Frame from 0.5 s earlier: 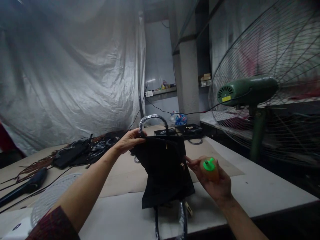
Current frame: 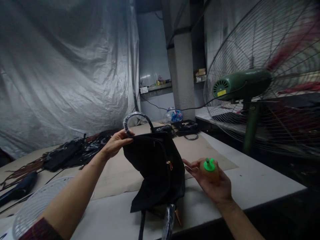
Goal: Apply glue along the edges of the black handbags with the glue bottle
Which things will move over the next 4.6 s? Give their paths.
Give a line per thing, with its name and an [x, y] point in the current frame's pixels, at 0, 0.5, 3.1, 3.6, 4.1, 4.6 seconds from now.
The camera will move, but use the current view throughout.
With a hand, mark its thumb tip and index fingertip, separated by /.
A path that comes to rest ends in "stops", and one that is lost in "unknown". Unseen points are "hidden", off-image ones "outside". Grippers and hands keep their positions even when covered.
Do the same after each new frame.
black handbag with plastic-wrapped handles: [156, 171] [158, 172] [152, 159] [152, 153] [150, 155] [151, 157]
glue bottle with green nozzle: [210, 171] [206, 172] [171, 145] [171, 147] [174, 144] [175, 144]
left hand: [135, 140]/[133, 135] [135, 140]/[134, 135] [154, 155]/[152, 150] [167, 162]/[161, 154] [151, 151]/[151, 152] [161, 160]/[157, 143]
right hand: [215, 162]/[201, 163] [209, 161]/[197, 162] [175, 137]/[173, 137] [175, 139]/[174, 139] [178, 136]/[176, 137] [179, 135]/[177, 136]

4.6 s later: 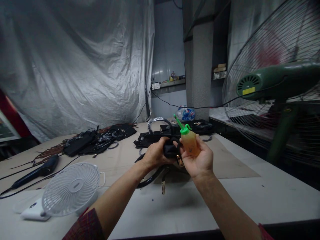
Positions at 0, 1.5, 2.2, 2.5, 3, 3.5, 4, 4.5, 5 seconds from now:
black handbag with plastic-wrapped handles: [163, 153] [158, 195] [161, 208] [162, 210] [163, 211] stops
glue bottle with green nozzle: [190, 142] [245, 190] [236, 198] [223, 185] [216, 182] [217, 181] [214, 180] [213, 182] [214, 183]
left hand: [173, 157]/[169, 140] [170, 162]/[173, 164] [180, 173]/[182, 174] [181, 172]/[183, 175] stops
right hand: [195, 134]/[192, 134] [250, 179]/[244, 177] [232, 190]/[235, 190] [219, 180]/[225, 180] [212, 180]/[217, 180] [212, 177]/[218, 177] [209, 179]/[214, 177] [211, 184]/[210, 179] [214, 187]/[208, 179]

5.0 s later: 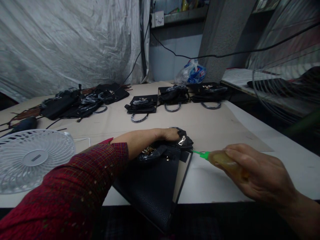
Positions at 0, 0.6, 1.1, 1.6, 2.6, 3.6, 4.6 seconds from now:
glue bottle with green nozzle: [226, 162] [224, 165] [227, 165] [225, 173] [225, 202] [230, 174] [231, 211]
right hand: [224, 166]/[219, 158] [219, 167]/[223, 163] [222, 163]/[225, 157] [219, 171]/[222, 168] [218, 199]/[219, 192] [223, 172]/[228, 165] [226, 202]/[226, 193]

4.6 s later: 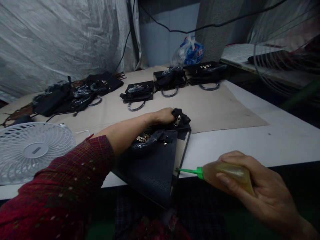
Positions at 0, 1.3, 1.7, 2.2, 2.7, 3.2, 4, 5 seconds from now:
black handbag with plastic-wrapped handles: [153, 157] [157, 139] [157, 141] [158, 143] [157, 149] [156, 152] [154, 156] [154, 156]
glue bottle with green nozzle: [225, 177] [217, 145] [213, 141] [212, 137] [215, 147] [214, 150] [215, 158] [215, 158]
left hand: [176, 121]/[178, 123] [160, 105]/[165, 106] [162, 108]/[168, 111] [163, 114]/[171, 116] [159, 122]/[172, 123] [159, 128]/[172, 128] [159, 132]/[174, 132] [160, 133]/[174, 134]
right hand: [221, 171]/[221, 163] [211, 142]/[215, 142] [207, 137]/[213, 139] [206, 135]/[214, 137] [206, 142]/[213, 143] [207, 144]/[213, 144] [208, 150]/[211, 151] [211, 155]/[213, 155]

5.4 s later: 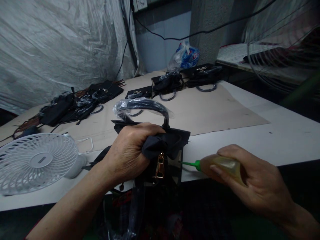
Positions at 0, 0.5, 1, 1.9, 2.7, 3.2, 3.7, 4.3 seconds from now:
black handbag with plastic-wrapped handles: [151, 163] [149, 165] [151, 165] [148, 170] [146, 175] [147, 172] stops
glue bottle with green nozzle: [220, 169] [218, 174] [217, 179] [222, 171] [221, 177] [222, 185] [224, 185] [222, 179]
left hand: [156, 143]/[170, 142] [156, 145]/[169, 145] [156, 145]/[170, 145] [156, 151]/[168, 150] [146, 188]/[160, 186] [148, 178]/[157, 185] [150, 179]/[158, 186] [152, 179]/[160, 186]
right hand: [211, 167]/[215, 164] [213, 171]/[215, 167] [211, 173]/[213, 169] [214, 166]/[216, 163] [213, 169]/[217, 168] [216, 178]/[218, 179] [218, 176]/[220, 179] [214, 171]/[219, 170]

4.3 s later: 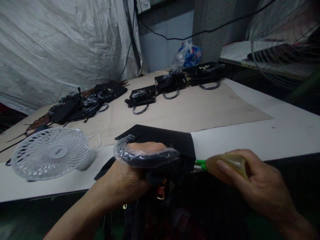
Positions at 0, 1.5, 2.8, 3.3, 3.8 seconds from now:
glue bottle with green nozzle: [225, 168] [226, 162] [232, 179] [231, 176] [230, 174]
left hand: [160, 165]/[167, 171] [157, 165]/[162, 172] [165, 175]/[173, 169] [166, 179]/[173, 173] [167, 179]/[173, 171]
right hand: [217, 161]/[222, 161] [218, 154]/[224, 156] [229, 176]/[230, 173] unknown

